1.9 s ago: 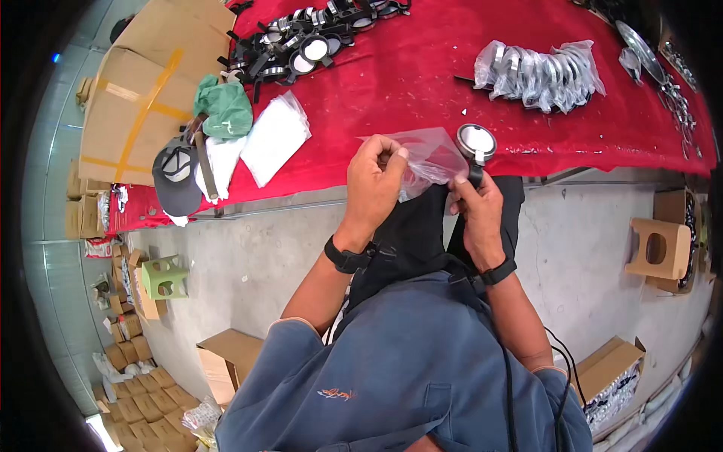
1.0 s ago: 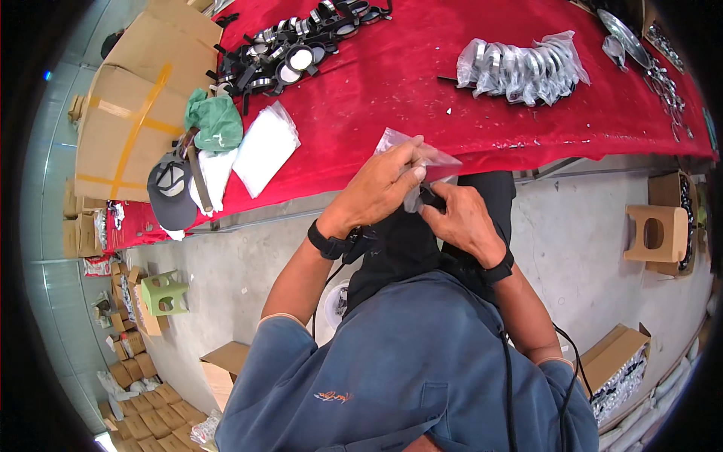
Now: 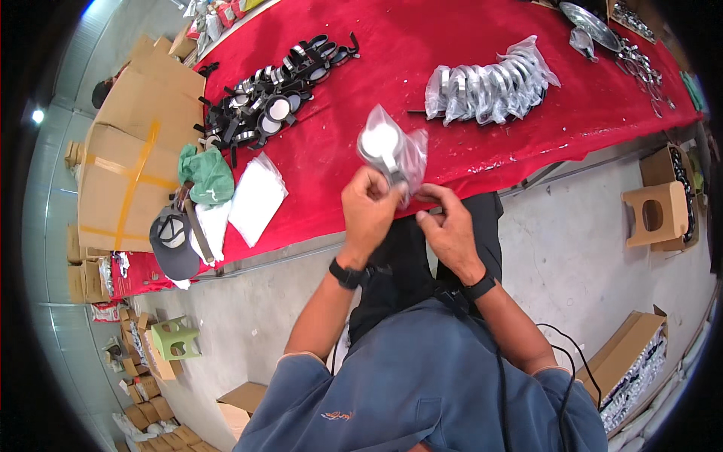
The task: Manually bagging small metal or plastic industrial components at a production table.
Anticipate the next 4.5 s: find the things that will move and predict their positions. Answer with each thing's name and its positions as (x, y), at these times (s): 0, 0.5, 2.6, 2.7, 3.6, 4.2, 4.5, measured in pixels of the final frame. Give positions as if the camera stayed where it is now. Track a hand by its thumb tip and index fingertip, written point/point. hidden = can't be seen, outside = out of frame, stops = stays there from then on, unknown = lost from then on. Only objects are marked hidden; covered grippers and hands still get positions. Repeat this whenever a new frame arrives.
round metal component with black handle: (383, 147) (431, 91) (415, 102) stops
clear plastic bag: (394, 151) (432, 94) (411, 104) stops
round metal component with black handle: (278, 108) (278, 108) (430, 177) (431, 177) (421, 168) (422, 154) (403, 126)
clear plastic bag: hidden hidden (264, 189) (263, 189) (196, 168) (225, 144) (338, 156)
clear plastic bag: hidden hidden hidden hidden (238, 168) (264, 190) (264, 190)
left hand: (403, 185)/(383, 193) (413, 117)/(417, 113) (250, 196)/(247, 198) (247, 195)/(245, 196) (178, 178)/(176, 179) (198, 144)/(207, 143) (309, 156)/(315, 153)
right hand: (421, 211)/(424, 188) (470, 214)/(467, 206) (435, 216)/(420, 222) (436, 216)/(420, 221) (423, 215)/(416, 220) (411, 209)/(409, 205) (368, 187)/(377, 170)

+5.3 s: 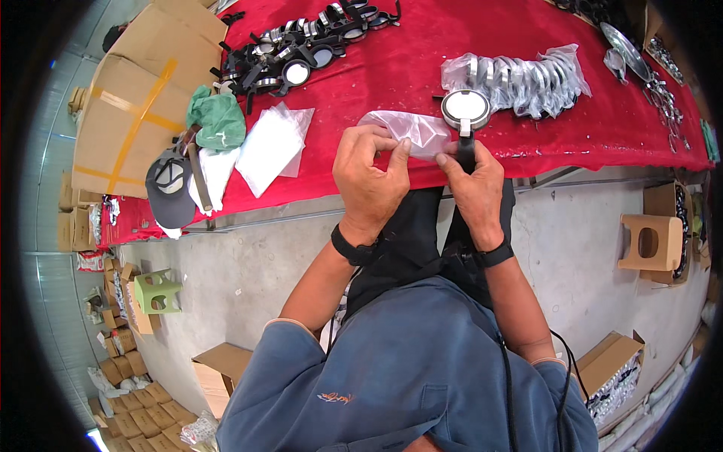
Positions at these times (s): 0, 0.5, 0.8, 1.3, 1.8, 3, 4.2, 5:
round metal component with black handle: (465, 113) (482, 115) (469, 118) (513, 126) (510, 122) (481, 145) (508, 165) (458, 203)
clear plastic bag: (407, 133) (437, 159) (440, 160) (439, 141) (447, 180) (444, 202) (462, 192) (458, 185)
left hand: (404, 141)/(392, 144) (413, 152)/(392, 147) (436, 175)/(422, 159) (415, 158)/(409, 159) (409, 162)/(420, 162) (442, 189)/(431, 192) (433, 168)/(434, 164) (458, 187)/(466, 171)
right hand: (439, 157)/(449, 153) (443, 156)/(457, 148) (437, 158)/(449, 151) (477, 156)/(482, 157) (467, 161)/(486, 141) (451, 191)/(464, 176) (501, 211)/(499, 205) (458, 228)/(471, 237)

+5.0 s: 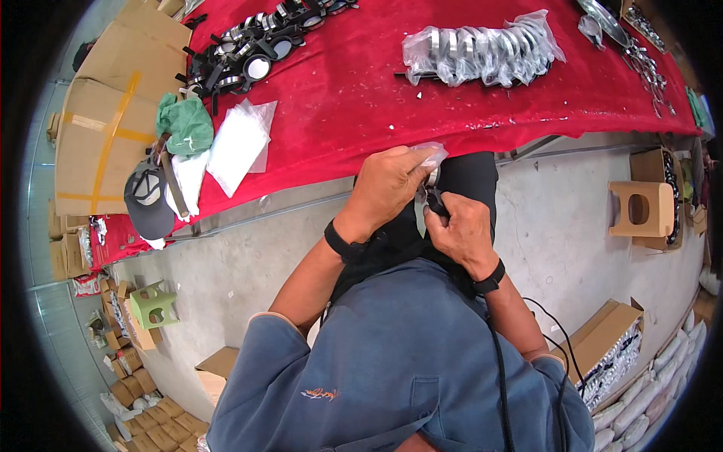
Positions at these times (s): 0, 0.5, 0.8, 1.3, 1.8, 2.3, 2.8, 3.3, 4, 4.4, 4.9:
round metal component with black handle: (429, 181) (424, 166) (428, 152) (390, 133) (422, 54) (416, 55) stops
clear plastic bag: (426, 162) (422, 153) (431, 162) (398, 146) (420, 55) (413, 58) (419, 62) (413, 62) stops
round metal component with black handle: (258, 68) (258, 68) (258, 68) (258, 68) (258, 68) (258, 68) (258, 68) (258, 68) (428, 119) (436, 124) (428, 133)
left hand: (428, 163)/(434, 146) (425, 178)/(440, 156) (437, 212)/(438, 191) (409, 176)/(391, 173) (402, 67)/(405, 61) (391, 61)/(384, 49) (414, 65)/(402, 62) (240, 93)/(238, 89) (386, 143)/(403, 145) (279, 167)/(264, 157) (262, 158)/(258, 160)
right hand: (432, 207)/(448, 215) (417, 198)/(433, 198) (433, 193)/(433, 185) (401, 189)/(403, 159) (473, 179)/(475, 170) (471, 176)/(470, 169) (468, 178)/(466, 170) (465, 178)/(465, 171) (422, 130)/(385, 132) (422, 168)/(406, 162) (415, 178)/(401, 174)

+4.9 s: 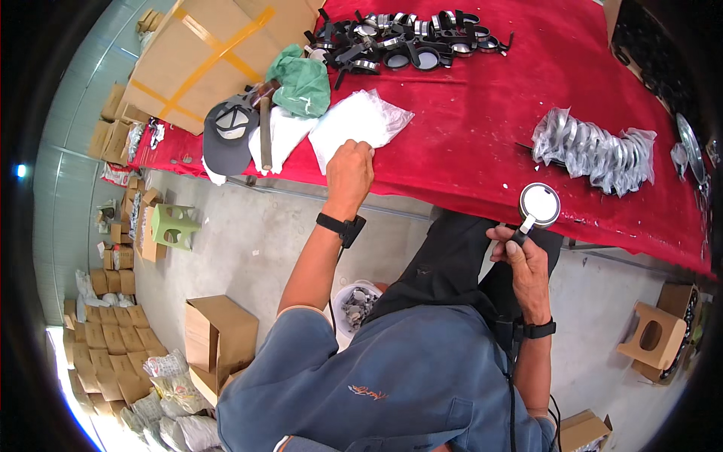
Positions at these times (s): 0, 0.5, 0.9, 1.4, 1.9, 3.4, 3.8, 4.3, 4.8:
round metal component with black handle: (538, 208) (518, 185) (519, 174) (525, 175) (536, 186) (536, 182) (542, 186) (541, 183) (550, 177)
clear plastic bag: (375, 124) (431, 163) (474, 193) (488, 203) (472, 198) (470, 207) (475, 205) (485, 193) (483, 196)
left hand: (374, 153)/(368, 152) (463, 186)/(455, 185) (479, 166)/(467, 172) (472, 183)/(472, 166) (459, 181)/(458, 165) (443, 175)/(444, 180) (450, 177)/(448, 186) (488, 216)/(464, 182) (462, 198)/(462, 194)
right hand: (510, 240)/(497, 230) (469, 223)/(483, 204) (487, 206)/(489, 199) (514, 217)/(509, 205) (507, 216)/(509, 212) (508, 215)/(509, 203) (512, 216)/(515, 205) (503, 199)/(509, 196) (502, 201)/(514, 196)

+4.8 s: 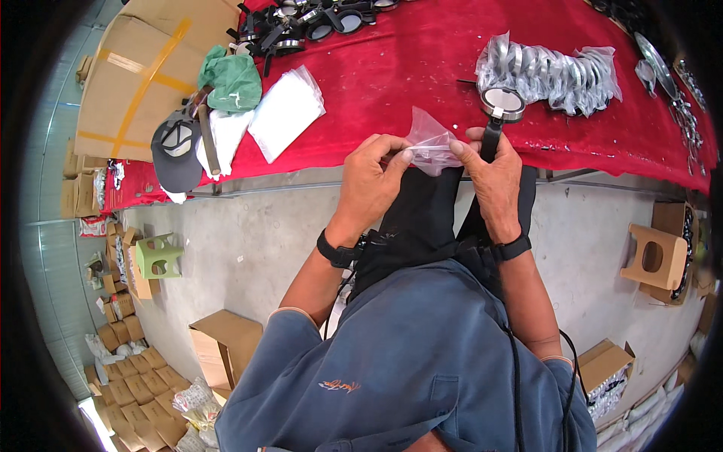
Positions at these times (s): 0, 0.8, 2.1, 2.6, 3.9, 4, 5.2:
round metal component with black handle: (502, 107) (451, 167) (455, 126) (433, 114) (472, 63) stops
clear plastic bag: (430, 144) (413, 121) (460, 134) (435, 123) (469, 64) stops
round metal component with black handle: (321, 31) (321, 31) (321, 31) (321, 31) (324, 28) (325, 28) (436, 111)
left hand: (408, 151)/(408, 147) (432, 143)/(437, 132) (444, 186)/(446, 181) (432, 167)/(422, 158) (351, 40)/(338, 35) (351, 37)/(338, 33) (431, 171)/(428, 162)
right hand: (453, 144)/(467, 136) (451, 208)/(467, 215) (437, 175)/(444, 171) (417, 173)/(416, 150) (523, 183)/(525, 176) (523, 183)/(524, 176) (442, 137)/(415, 143)

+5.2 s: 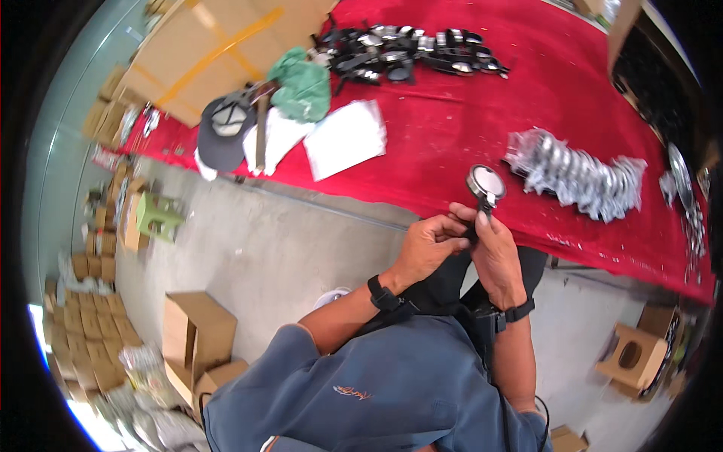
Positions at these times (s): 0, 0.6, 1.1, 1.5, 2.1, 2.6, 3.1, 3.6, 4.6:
round metal component with black handle: (486, 188) (474, 206) (461, 193) (456, 194) (470, 203) (480, 199) (515, 130) (539, 150) (553, 164)
clear plastic bag: (346, 138) (348, 135) (340, 119) (321, 89) (313, 67) (313, 48) (451, 127) (511, 200) (477, 177)
left hand: (462, 238)/(462, 228) (340, 143)/(334, 142) (330, 120)/(328, 120) (314, 103)/(313, 102) (302, 67)/(300, 67) (290, 53)/(299, 55) (428, 130)/(425, 129) (451, 157)/(475, 158) (411, 151)/(409, 132)
right hand: (484, 213)/(458, 210) (473, 241)/(459, 238) (465, 231)/(453, 235) (461, 230)/(450, 232) (470, 235)/(455, 239) (477, 229)/(461, 233) (471, 163)/(473, 152) (522, 195)/(513, 178) (503, 191)/(505, 195)

